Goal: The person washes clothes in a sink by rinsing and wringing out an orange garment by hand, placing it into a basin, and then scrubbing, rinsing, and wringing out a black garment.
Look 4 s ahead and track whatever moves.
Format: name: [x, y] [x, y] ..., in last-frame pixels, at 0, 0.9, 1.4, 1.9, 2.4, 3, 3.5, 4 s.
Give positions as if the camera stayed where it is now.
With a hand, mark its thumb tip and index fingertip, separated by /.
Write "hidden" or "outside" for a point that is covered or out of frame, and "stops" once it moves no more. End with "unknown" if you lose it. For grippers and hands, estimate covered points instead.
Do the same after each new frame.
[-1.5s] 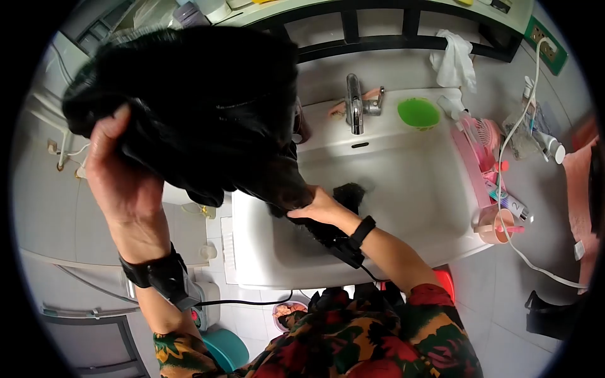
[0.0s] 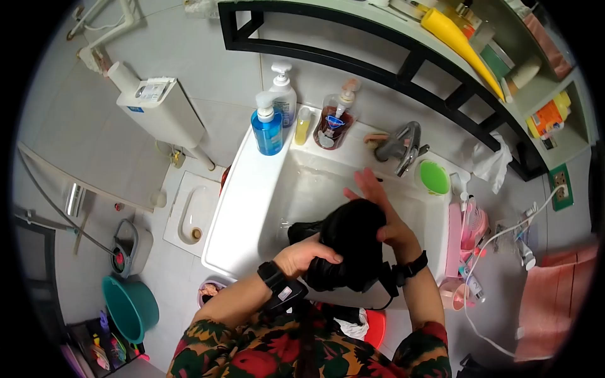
black garment: [348, 246] [336, 247] [319, 246] [314, 229] [321, 239] [314, 232] [300, 226] [304, 247]
left hand: [339, 259]/[356, 234] [332, 245]/[353, 233] [355, 254]/[347, 229] [313, 207]/[315, 199] [297, 257]/[308, 233] [302, 283]/[312, 247] [266, 217]/[288, 224] [302, 229]/[324, 226]
right hand: [380, 233]/[368, 175] [363, 231]/[347, 186] [328, 227]/[330, 222] [373, 245]/[353, 247] [376, 247]/[343, 219] [312, 230]/[314, 223] [303, 231]/[308, 212] [318, 251]/[314, 233]

